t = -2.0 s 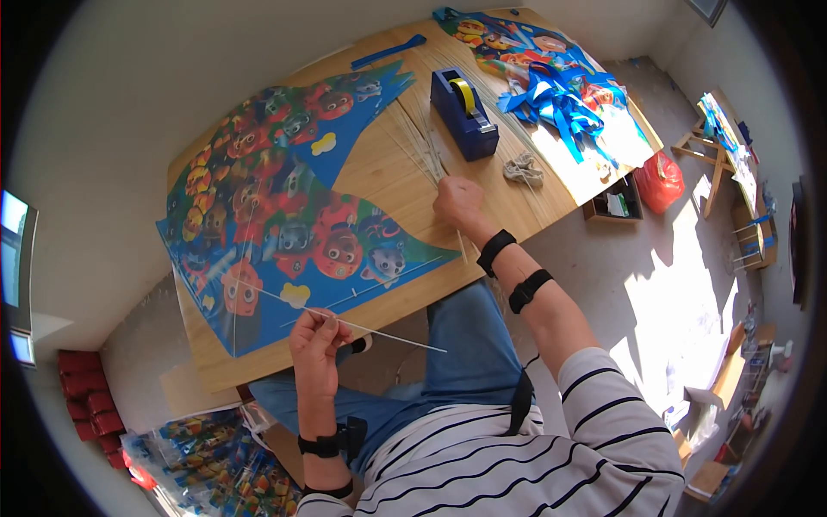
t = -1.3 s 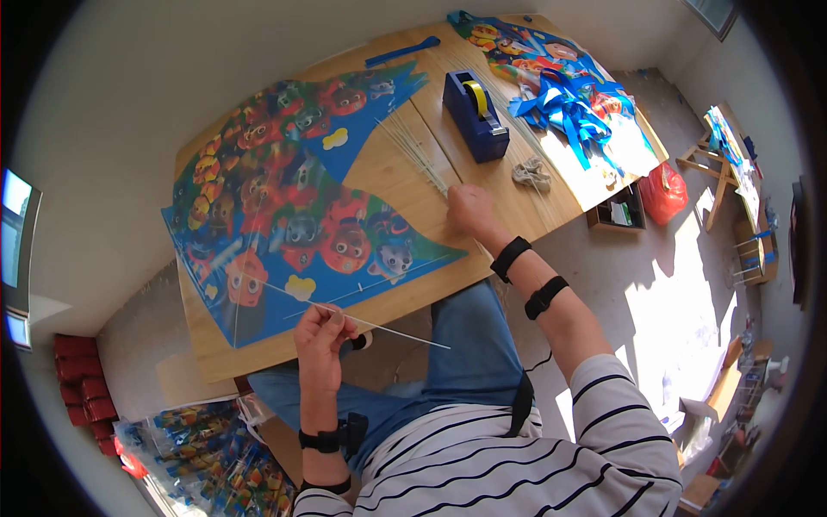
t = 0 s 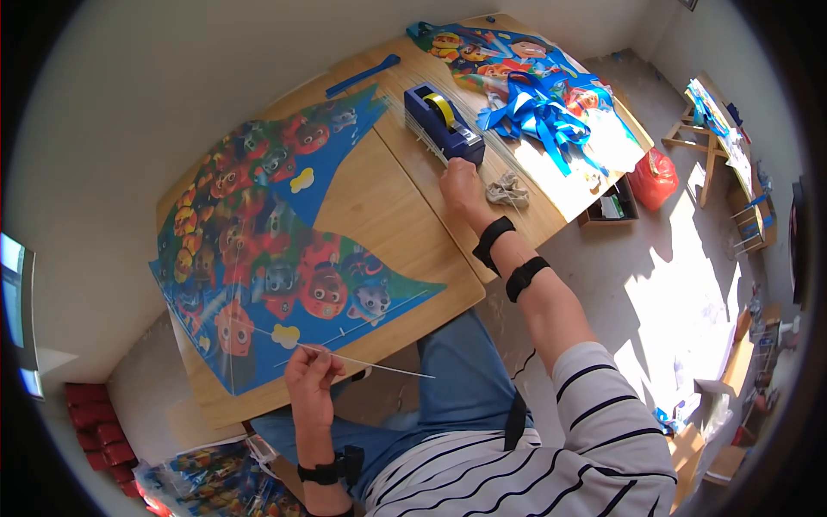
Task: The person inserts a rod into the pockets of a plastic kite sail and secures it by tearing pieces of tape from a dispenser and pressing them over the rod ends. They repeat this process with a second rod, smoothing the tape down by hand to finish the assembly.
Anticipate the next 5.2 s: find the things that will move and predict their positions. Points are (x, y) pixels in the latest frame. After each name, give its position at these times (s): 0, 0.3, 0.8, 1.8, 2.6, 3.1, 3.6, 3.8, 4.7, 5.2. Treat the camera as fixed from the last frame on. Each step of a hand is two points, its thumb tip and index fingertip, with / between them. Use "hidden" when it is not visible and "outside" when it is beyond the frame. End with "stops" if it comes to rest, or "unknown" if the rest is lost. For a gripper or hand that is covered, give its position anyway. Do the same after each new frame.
thin white rod with a small connector: (328, 354) (336, 349) (344, 348) (332, 347) (348, 333) (351, 331) (417, 295) (506, 271) (581, 292) (458, 217)
bunch of thin white rods: (443, 160) (447, 171) (445, 176) stops
long strip of clear tape: hidden hidden hidden (476, 141) (472, 138) (475, 138) (501, 134) (566, 205) (578, 279) (566, 258)
left hand: (324, 352)/(323, 354) (332, 348)/(331, 349) (338, 347)/(335, 347) (337, 347)/(338, 348) (346, 336)/(345, 340) (347, 334)/(346, 337) (396, 282)/(399, 290) (480, 245)/(478, 254) (547, 268)/(542, 276) (448, 216)/(442, 222)
right hand: (447, 171)/(449, 175) (452, 187)/(454, 179) (459, 190)/(464, 179) (476, 146)/(486, 134) (473, 131)/(480, 129) (471, 129)/(481, 123) (533, 134)/(535, 136) (641, 273)/(630, 274) (624, 378)/(623, 376) (629, 377)/(629, 372)

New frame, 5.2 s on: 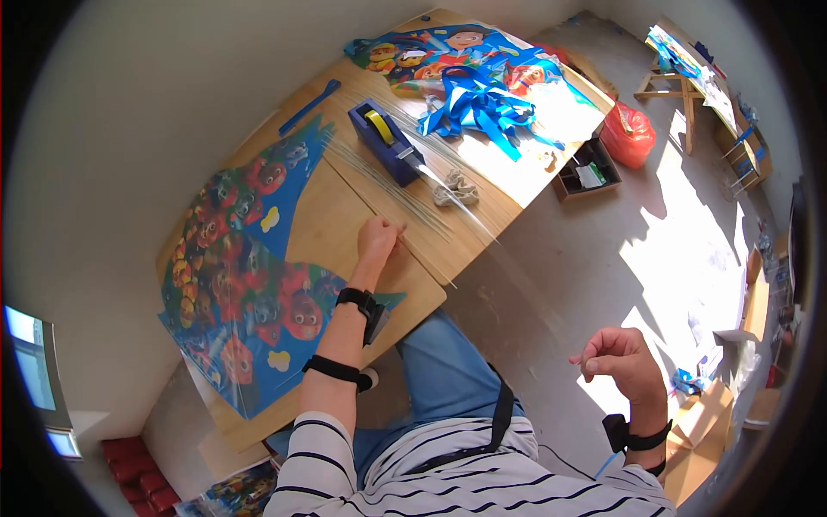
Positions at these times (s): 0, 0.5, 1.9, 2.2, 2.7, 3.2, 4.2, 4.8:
thin white rod with a small connector: (394, 230) (369, 243) stops
long strip of clear tape: (498, 252) (489, 241) (470, 244) (471, 244) (472, 247) (427, 299) (265, 430) (296, 376)
left hand: (399, 227)/(393, 234) (382, 137)/(379, 117) (403, 161)/(394, 163) (405, 161)/(396, 164) (413, 162)/(402, 164) (297, 259)/(291, 253) (206, 470)/(203, 470) (234, 419)/(231, 418)
right hand: (588, 366)/(589, 360) (587, 361)/(587, 354) (528, 322)/(529, 321) (528, 323)/(529, 321) (528, 328)/(529, 326) (515, 333)/(515, 329) (373, 328)/(369, 325) (374, 301)/(376, 300)

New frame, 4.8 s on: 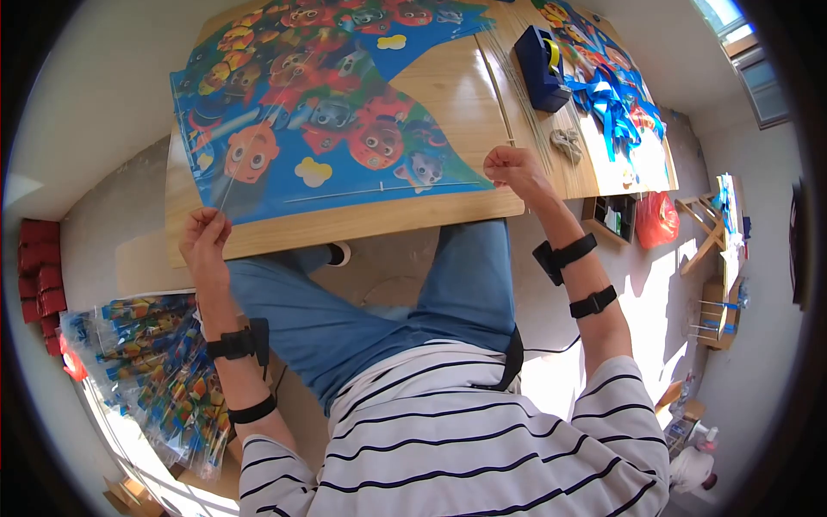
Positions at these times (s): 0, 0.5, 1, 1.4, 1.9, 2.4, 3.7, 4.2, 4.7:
long strip of clear tape: (355, 194) (353, 184) (376, 186) (382, 184) (370, 190) (366, 191) (247, 198) (245, 204) (245, 206)
left hand: (218, 214)/(214, 211) (227, 196)/(223, 195) (259, 192)/(257, 191) (256, 191)/(255, 190) (242, 193)/(240, 193) (243, 196)/(240, 194) (130, 237)/(127, 235) unknown
right hand: (489, 171)/(489, 172) (494, 163)/(496, 166) (506, 168)/(508, 171) (502, 170)/(504, 174) (484, 174)/(486, 177) (485, 176)/(485, 176) (377, 165)/(378, 167) (374, 169)/(376, 170) (373, 171)/(375, 171)

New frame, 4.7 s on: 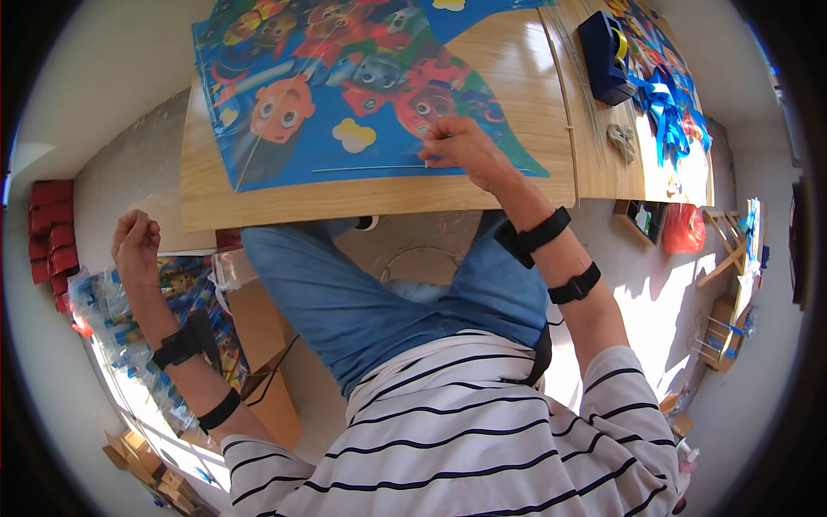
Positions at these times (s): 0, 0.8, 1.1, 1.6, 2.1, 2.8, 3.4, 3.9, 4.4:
long strip of clear tape: (274, 172) (284, 176) (313, 165) (425, 148) (440, 159) (439, 156) (445, 156) (449, 161) (440, 160)
left hand: (142, 215)/(139, 213) (141, 212)/(139, 210) (164, 197)/(161, 196) (262, 157)/(258, 153) (283, 153)/(281, 148) (295, 151)/(293, 149) (298, 152)/(297, 149) (298, 152)/(297, 149) (291, 152)/(289, 149)
right hand: (426, 143)/(427, 144) (431, 142)/(433, 143) (472, 134)/(472, 138) (578, 154)/(577, 160) (577, 161)/(576, 167) (582, 160)/(579, 164) (583, 161)/(580, 166) (581, 162)/(580, 169) (576, 161)/(573, 167)

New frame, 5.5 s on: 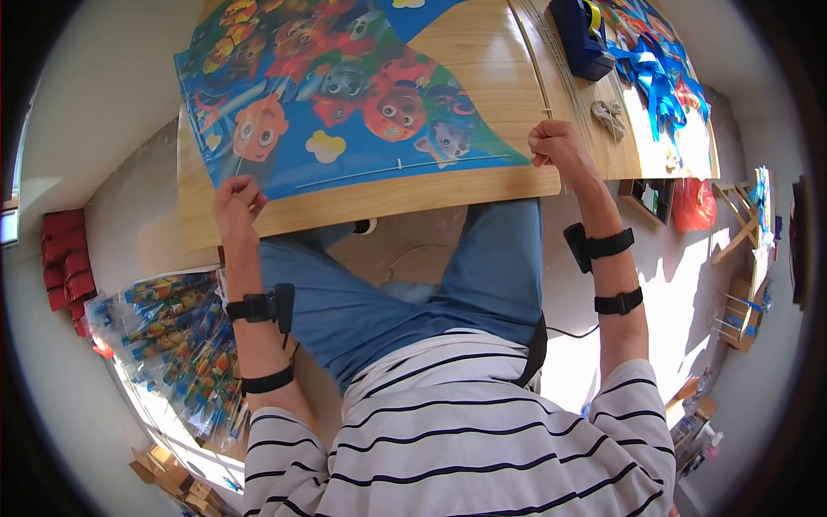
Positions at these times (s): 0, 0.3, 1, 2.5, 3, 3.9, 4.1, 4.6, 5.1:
long strip of clear tape: (390, 162) (372, 158) (373, 158) (389, 166) stops
right hand: (531, 140)/(531, 145) (516, 130)/(517, 135) (514, 132)/(515, 138) (522, 153)/(523, 150) stops

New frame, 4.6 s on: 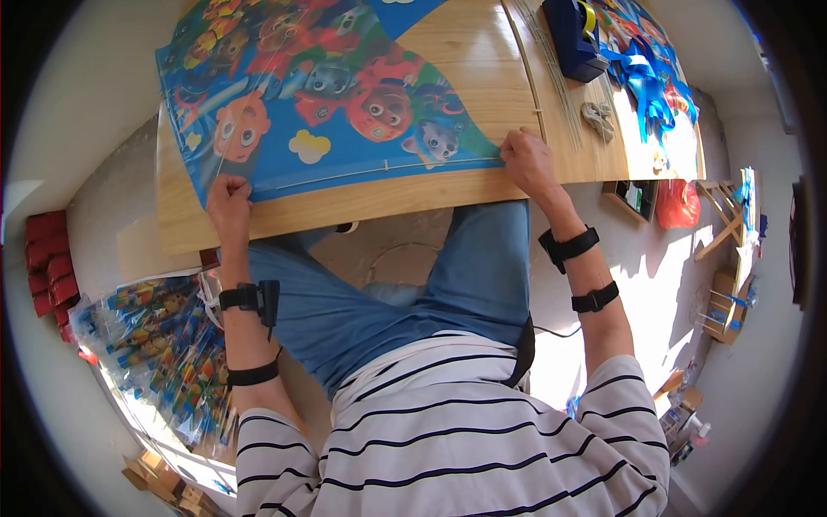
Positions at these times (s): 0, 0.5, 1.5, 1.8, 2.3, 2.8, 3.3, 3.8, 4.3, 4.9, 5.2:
long strip of clear tape: (375, 169) (369, 167) (367, 170) (368, 170) (368, 170) (373, 167) (366, 173) (364, 176) (361, 178) (388, 175) (392, 173)
left hand: (246, 186)/(243, 185) (250, 187)/(244, 186) (250, 190)/(244, 190) (252, 190)/(244, 189) (252, 191)/(239, 197) (246, 190)/(236, 195) (277, 209)/(260, 186) (344, 242)/(323, 176) (314, 249)/(281, 182) (379, 245)/(372, 173) (377, 245)/(372, 173)
right hand: (509, 150)/(509, 151) (508, 151)/(509, 150) (507, 151)/(509, 151) (507, 151)/(509, 151) (509, 150)/(510, 150) (515, 152)/(515, 152) (461, 164)/(470, 130) (342, 233)/(336, 171) (344, 232)/(348, 165) (410, 216)/(432, 156) (443, 212)/(466, 154)

